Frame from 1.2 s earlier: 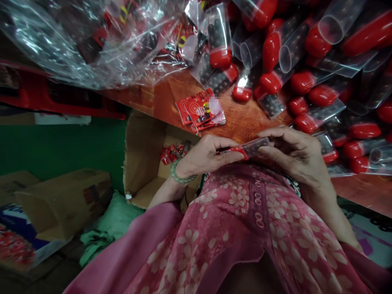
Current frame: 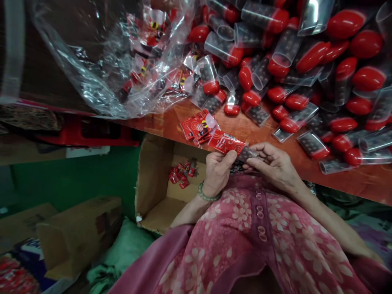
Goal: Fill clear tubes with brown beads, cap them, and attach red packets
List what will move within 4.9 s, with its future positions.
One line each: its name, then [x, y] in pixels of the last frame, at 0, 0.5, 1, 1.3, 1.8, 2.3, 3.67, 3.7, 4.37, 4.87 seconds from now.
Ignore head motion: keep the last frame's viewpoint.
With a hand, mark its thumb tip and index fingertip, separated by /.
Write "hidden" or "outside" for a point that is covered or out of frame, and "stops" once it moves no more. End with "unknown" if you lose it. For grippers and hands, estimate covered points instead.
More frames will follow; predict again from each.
red printed packet: [226, 144] [228, 147] [237, 149] [232, 153] [167, 180] hidden hidden hidden hidden hidden
clear bead tube with red cap: [255, 113] [255, 113] [255, 113] [255, 113] [255, 113] [255, 113] [256, 125] [254, 126] [238, 147] [239, 153]
red printed packet: [200, 126] [200, 126] [200, 126] [200, 126] [200, 126] [200, 126] [196, 118] [196, 118] [220, 149] [224, 154]
left hand: [238, 152]/[242, 153] [239, 152]/[247, 156] [246, 160]/[253, 167] [239, 163]/[252, 168] [172, 177]/[174, 180] [212, 139]/[201, 118] [212, 131]/[209, 131] [214, 133]/[211, 132] [226, 152]/[222, 151] [236, 161]/[235, 154]
right hand: [246, 160]/[247, 154] [242, 160]/[251, 148] [241, 171]/[247, 153] [234, 175]/[241, 159] [252, 144]/[249, 142] [253, 123]/[258, 107] [253, 135]/[247, 124] [252, 135]/[246, 124] [244, 154]/[238, 146] [242, 159]/[237, 157]

